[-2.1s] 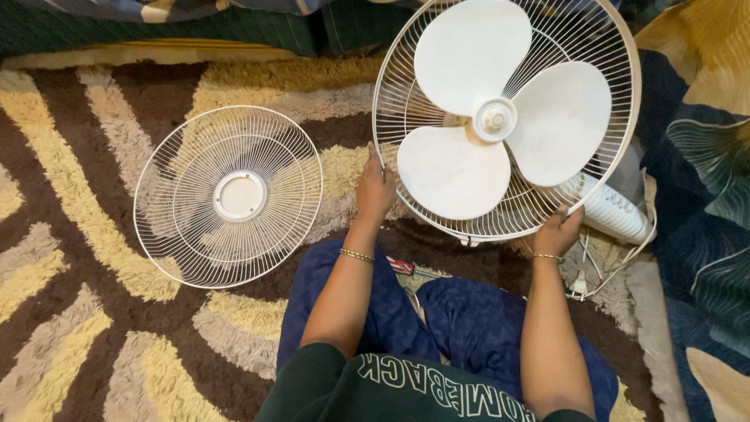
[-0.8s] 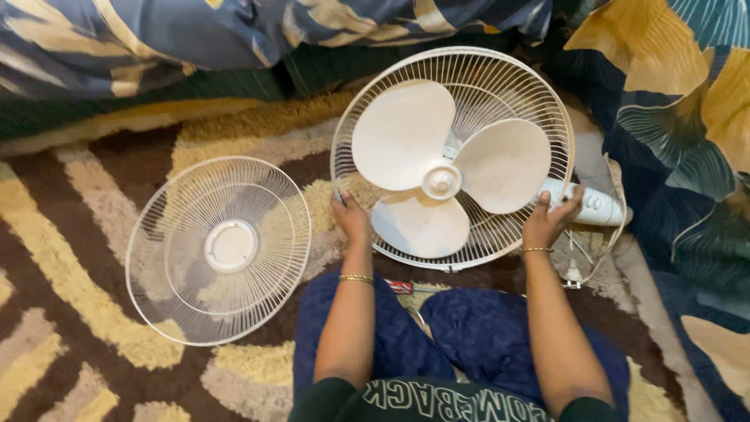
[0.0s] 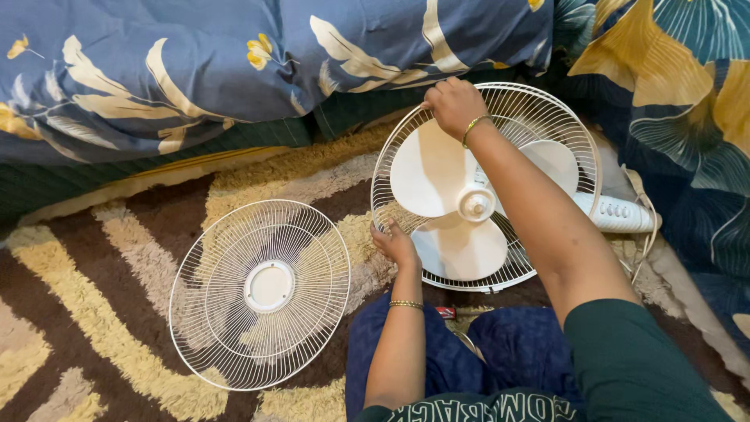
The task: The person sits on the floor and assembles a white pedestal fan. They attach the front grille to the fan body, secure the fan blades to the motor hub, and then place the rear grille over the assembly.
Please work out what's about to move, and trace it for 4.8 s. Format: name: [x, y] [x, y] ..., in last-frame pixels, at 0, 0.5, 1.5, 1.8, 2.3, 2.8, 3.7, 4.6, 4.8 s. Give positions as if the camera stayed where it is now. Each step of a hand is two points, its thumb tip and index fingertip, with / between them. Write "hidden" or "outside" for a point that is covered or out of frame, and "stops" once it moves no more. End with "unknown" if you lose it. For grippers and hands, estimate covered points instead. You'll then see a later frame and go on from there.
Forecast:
white fan with blades and rear grille: [478, 202] [478, 203] [477, 203] [477, 202] [475, 203] [471, 200] [466, 201] [455, 195] [457, 196]
left hand: [391, 220]/[371, 227] [392, 221]/[370, 227] [395, 223]/[368, 228] [394, 222]/[368, 226] [392, 222]/[367, 227] [393, 222]/[365, 224] [390, 225]/[359, 227] [408, 246]/[378, 256] [411, 248]/[382, 254]
right hand: [425, 104]/[434, 104] [456, 99]/[453, 93] [526, 88]/[530, 89] [520, 100]/[528, 86] [526, 111]/[539, 87] [587, 212]/[589, 212] [569, 227]/[570, 225] [516, 258]/[516, 255] [517, 260]/[516, 258]

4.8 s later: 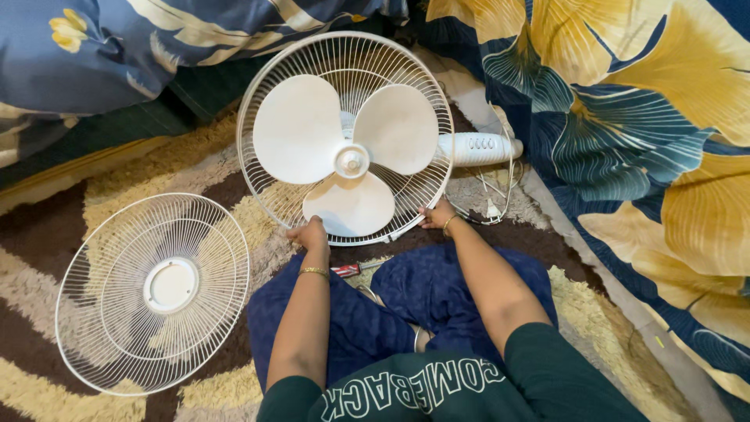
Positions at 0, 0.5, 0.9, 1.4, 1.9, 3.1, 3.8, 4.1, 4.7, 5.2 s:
white fan with blades and rear grille: [350, 158] [352, 151] [353, 150] [354, 151] [353, 151] [356, 138] [354, 135] [355, 143] [346, 155] [349, 159]
left hand: [318, 217]/[293, 228] [305, 217]/[296, 218] [307, 230]/[303, 222] [305, 228]/[303, 225] [306, 227]/[309, 225] [304, 219]/[304, 215] [304, 218]/[303, 213] [300, 218]/[305, 214] [285, 221]/[275, 216] [281, 215]/[263, 215]
right hand: [415, 207]/[416, 205] [415, 206]/[417, 203] [417, 205]/[418, 202] [418, 204]/[418, 202] [417, 205]/[417, 203] [421, 196]/[423, 199] [423, 189]/[426, 195] [430, 185]/[431, 194] [443, 168]/[446, 167] [448, 170]/[453, 169]

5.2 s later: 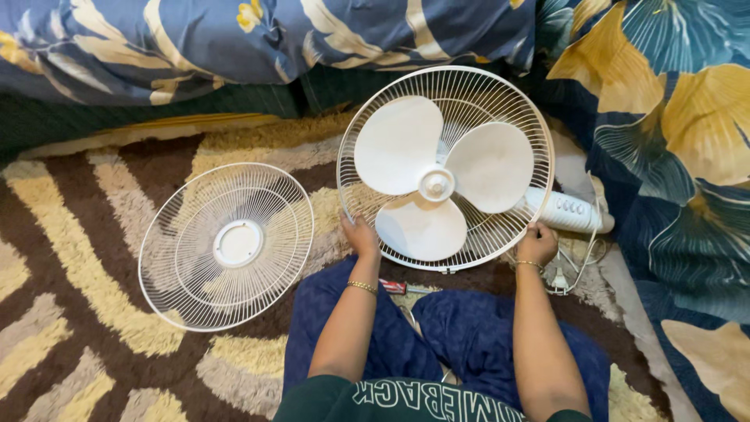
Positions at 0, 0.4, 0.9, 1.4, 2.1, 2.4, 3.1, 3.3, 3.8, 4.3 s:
left hand: [358, 214]/[342, 209] [361, 210]/[339, 207] [359, 213]/[341, 210] [372, 213]/[338, 214] [377, 213]/[340, 217] [380, 213]/[341, 219] [383, 212]/[347, 220] [386, 211]/[349, 218] [384, 213]/[349, 217] [358, 207]/[354, 215]
right hand: [531, 221]/[536, 222] [532, 218]/[537, 218] [534, 211]/[541, 211] [541, 138]/[544, 128] [523, 109]/[525, 103] [489, 80]/[490, 82] [395, 93]/[398, 92] [400, 88]/[408, 92] [408, 88]/[415, 93] [411, 86]/[421, 91]

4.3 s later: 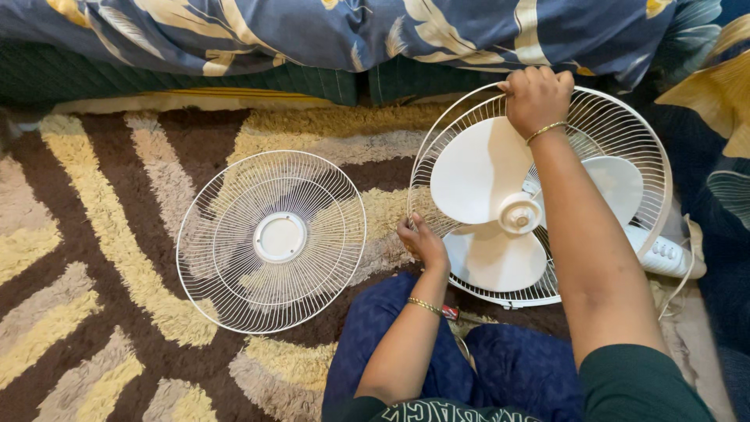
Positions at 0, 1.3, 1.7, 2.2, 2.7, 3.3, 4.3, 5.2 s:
white fan with blades and rear grille: [521, 212] [523, 212] [523, 210] [517, 205] [518, 210] [510, 196] [511, 186] [516, 177]
left hand: [415, 214]/[405, 218] [411, 200]/[406, 195] [412, 204]/[406, 198] [404, 206]/[401, 193] [404, 206]/[400, 197] [414, 224]/[403, 209] [424, 240]/[419, 242] [426, 237]/[421, 231]
right hand: [506, 83]/[517, 91] [504, 96]/[511, 97] [504, 104]/[517, 89] [641, 108]/[638, 108] [643, 120]/[644, 118] [588, 265]/[586, 260] [558, 262]/[553, 267] [568, 257]/[563, 259]

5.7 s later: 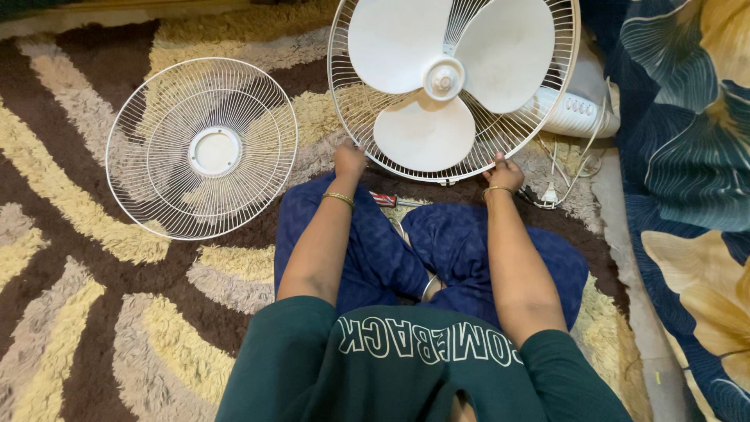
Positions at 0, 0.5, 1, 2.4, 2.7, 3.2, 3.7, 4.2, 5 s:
white fan with blades and rear grille: [444, 80] [443, 80] [437, 94] stops
left hand: [362, 147]/[358, 148] [348, 142]/[346, 133] [347, 124]/[320, 104] outside outside outside outside [541, 6]/outside [541, 6]/outside
right hand: [498, 151]/[496, 154] [514, 145]/[499, 151] [519, 132]/[543, 129] [519, 127]/[546, 132] [519, 127]/[546, 131] [520, 125]/[546, 134] [519, 127]/[543, 133] [519, 124]/[543, 130] [524, 123]/[543, 127]

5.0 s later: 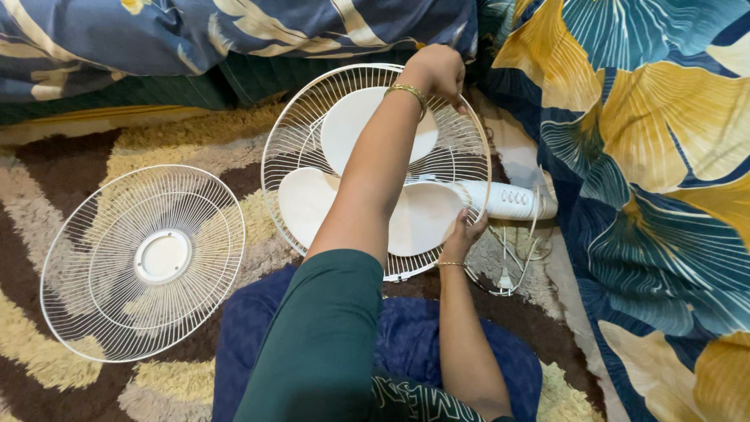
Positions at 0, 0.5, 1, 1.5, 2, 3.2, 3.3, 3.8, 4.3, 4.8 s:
white fan with blades and rear grille: [375, 188] [374, 192] [379, 191] [377, 193] [378, 190] [387, 190] [387, 189] [388, 189] [383, 183] [389, 173]
left hand: [459, 114]/[450, 93] [404, 88]/[408, 71] [367, 71]/[364, 68] [362, 72]/[358, 71] [264, 178]/[265, 169] [293, 220]/[285, 212] [289, 218]/[283, 212] [291, 217]/[297, 217] [331, 251]/[332, 249] [325, 245]/[325, 240]
right hand: [464, 208]/[485, 208] [466, 210]/[488, 206] [472, 209]/[490, 209] [473, 212]/[486, 207] [482, 215]/[483, 213] [426, 260]/[426, 257] [426, 260]/[427, 257] [424, 260]/[424, 260] [408, 266]/[406, 267] [411, 264]/[411, 260]

